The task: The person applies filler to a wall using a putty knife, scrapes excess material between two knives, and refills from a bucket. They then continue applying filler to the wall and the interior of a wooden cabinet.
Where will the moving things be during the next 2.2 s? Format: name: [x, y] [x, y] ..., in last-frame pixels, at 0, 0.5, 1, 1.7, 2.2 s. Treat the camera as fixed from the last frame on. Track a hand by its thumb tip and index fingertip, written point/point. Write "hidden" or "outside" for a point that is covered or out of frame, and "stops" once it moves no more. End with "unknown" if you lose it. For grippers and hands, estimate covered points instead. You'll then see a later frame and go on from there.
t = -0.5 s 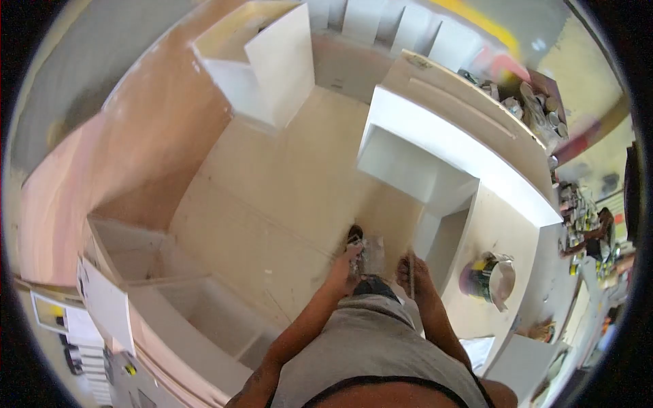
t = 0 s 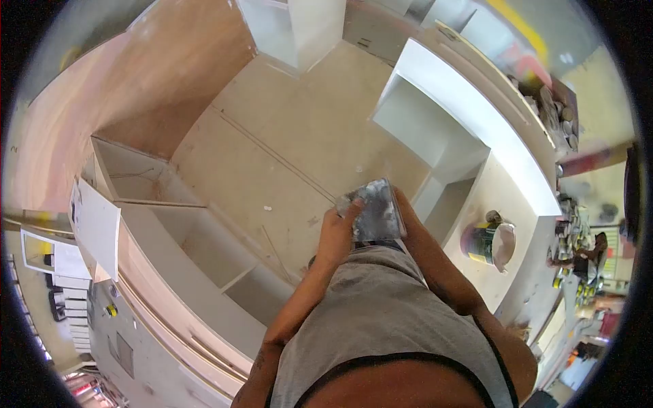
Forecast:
filler-stained metal scraper blade: [369, 210] [424, 235] [386, 212] [442, 206] [444, 213]
dark metal scraper blade: [394, 216] [414, 180] [448, 167] [451, 191] [452, 208]
left hand: [358, 202]/[362, 212] [406, 221]/[399, 216] [374, 217]/[378, 208] [430, 198]/[429, 194] [431, 203]/[433, 203]
right hand: [380, 187]/[371, 187] [398, 175]/[381, 181] [460, 172]/[452, 165] [446, 218]/[449, 194] [436, 218]/[448, 193]

